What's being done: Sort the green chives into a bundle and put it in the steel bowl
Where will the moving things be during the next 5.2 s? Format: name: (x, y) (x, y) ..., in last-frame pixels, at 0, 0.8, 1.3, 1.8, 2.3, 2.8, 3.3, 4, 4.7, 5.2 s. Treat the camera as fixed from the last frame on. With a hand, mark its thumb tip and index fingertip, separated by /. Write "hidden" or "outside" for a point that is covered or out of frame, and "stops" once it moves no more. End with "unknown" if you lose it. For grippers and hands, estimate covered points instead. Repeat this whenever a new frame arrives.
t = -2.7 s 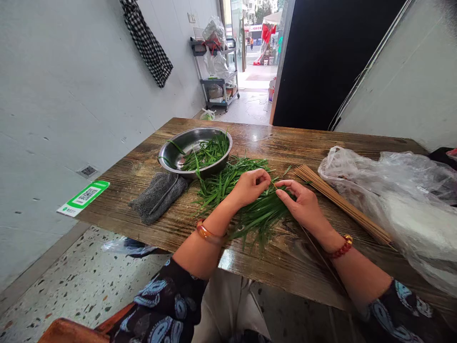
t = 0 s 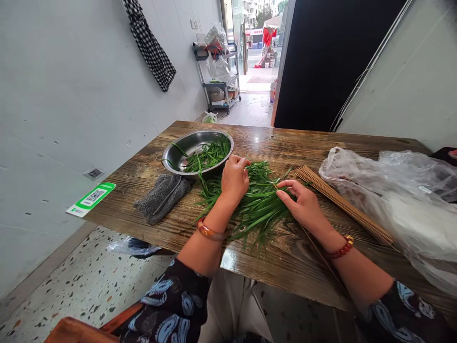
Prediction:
bundle of green chives on a skewer: (266, 210) (266, 210) (266, 209) (265, 211) (266, 210) (267, 207) (268, 206) (269, 207) (272, 205) (307, 170)
left hand: (243, 171)/(250, 167) (254, 173)/(257, 174) (255, 177)/(263, 174) (265, 182)/(264, 177) (263, 175)/(266, 174) (268, 172)/(267, 179) (272, 181)/(275, 181) (272, 181)/(275, 181) (278, 185)/(283, 188) (258, 164)/(261, 171)
right hand: (279, 191)/(277, 189) (278, 192)/(277, 189) (278, 192)/(277, 188) (278, 191)/(276, 189) (279, 191)/(277, 188) (281, 190)/(280, 186) (281, 189)/(280, 186) (282, 188)/(280, 185) (284, 186)/(283, 181) (338, 158)/(333, 157)

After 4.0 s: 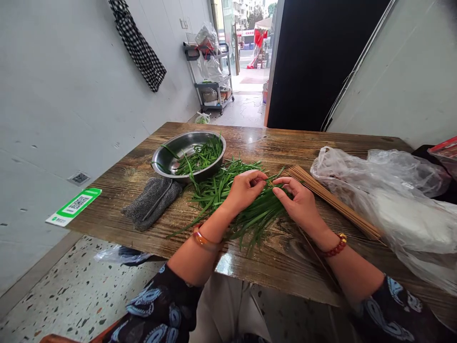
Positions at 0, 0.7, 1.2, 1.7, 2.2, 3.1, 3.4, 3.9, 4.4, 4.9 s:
bundle of green chives on a skewer: (262, 208) (265, 206) (298, 170) (267, 209) (260, 226) (268, 212) (261, 202) (253, 207) (266, 218) (263, 226)
left hand: (264, 182)/(268, 182) (271, 186)/(276, 189) (250, 166)/(254, 173) (258, 152)/(268, 165) (273, 253)/(264, 239) (278, 232)/(269, 193) (255, 218)/(257, 190) (244, 226)/(245, 195) (267, 211)/(260, 201) (241, 188)/(243, 183)
right hand: (274, 189)/(273, 186) (277, 186)/(275, 182) (327, 158)/(323, 157) (280, 188)/(274, 184) (268, 204)/(266, 199) (272, 195)/(268, 196) (285, 182)/(270, 187) (275, 191)/(264, 192) (267, 199)/(267, 203) (267, 200)/(267, 205)

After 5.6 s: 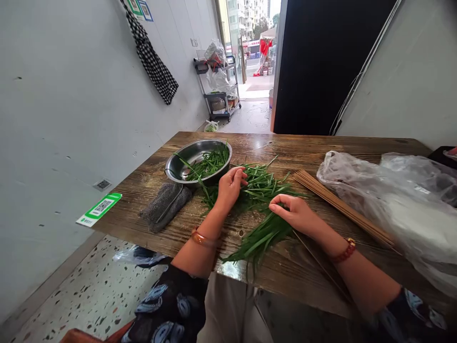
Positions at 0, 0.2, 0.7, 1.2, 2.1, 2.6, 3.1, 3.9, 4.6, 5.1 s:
bundle of green chives on a skewer: (267, 233) (265, 232) (265, 220) (266, 216) (262, 221) (263, 217) stops
left hand: (241, 170)/(246, 170) (244, 176)/(247, 174) (256, 185)/(256, 185) (250, 183)/(254, 177) (259, 188)/(261, 190) (265, 194)/(268, 193) (264, 193)/(268, 196) (265, 194)/(269, 195) (265, 194)/(270, 196) (269, 199)/(274, 203)
right hand: (270, 206)/(271, 211) (270, 205)/(271, 210) (274, 197)/(273, 196) (276, 196)/(273, 195) (273, 199)/(270, 200) (274, 197)/(270, 196) (273, 197)/(269, 196) (274, 198)/(269, 195) (275, 198)/(271, 187) (275, 198)/(272, 187)

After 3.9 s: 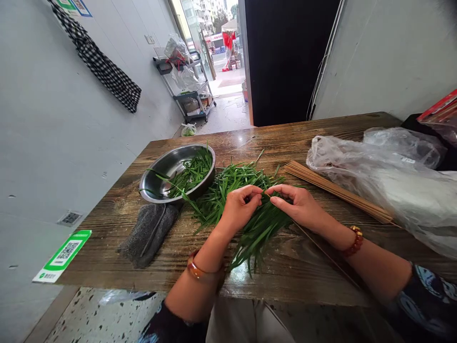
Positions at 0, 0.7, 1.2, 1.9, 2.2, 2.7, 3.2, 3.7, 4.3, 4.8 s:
left hand: (261, 197)/(265, 197) (260, 197)/(266, 197) (266, 201)/(272, 204) (244, 190)/(246, 187) (239, 187)/(243, 189) (242, 193)/(251, 190) (246, 191)/(246, 190) (253, 194)/(258, 193) (257, 196)/(264, 194) (257, 196)/(264, 195)
right hand: (271, 199)/(265, 197) (272, 199)/(266, 188) (272, 199)/(266, 187) (270, 203)/(268, 201) (269, 204)/(267, 202) (270, 202)/(267, 200) (269, 203)/(267, 201) (270, 201)/(265, 197) stops

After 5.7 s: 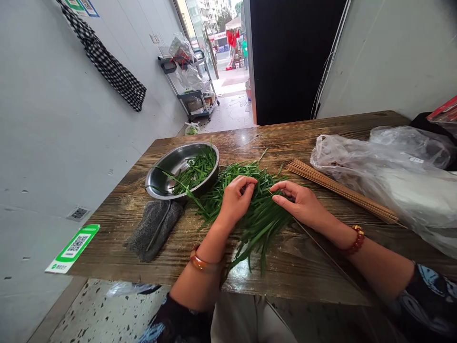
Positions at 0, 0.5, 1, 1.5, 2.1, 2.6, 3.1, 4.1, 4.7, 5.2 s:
left hand: (253, 185)/(259, 186) (253, 187)/(253, 191) (253, 192)/(258, 193) (263, 194)/(263, 195) (262, 192)/(264, 192) (261, 192)/(264, 191) (262, 192)/(266, 191) (245, 181)/(250, 181) (254, 195)/(254, 191) (250, 191)/(251, 193)

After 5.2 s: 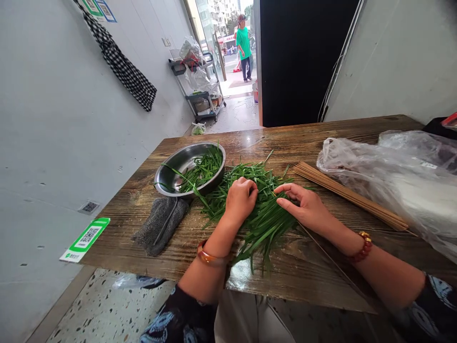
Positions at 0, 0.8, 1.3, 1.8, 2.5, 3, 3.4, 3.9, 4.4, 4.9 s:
left hand: (255, 191)/(256, 193) (260, 188)/(262, 185) (267, 193)/(265, 194) (266, 193)/(266, 197) (269, 194)/(270, 194) (269, 193)/(270, 193) (267, 193)/(271, 194) (271, 196)/(277, 198) (250, 183)/(253, 184) (256, 190)/(258, 191)

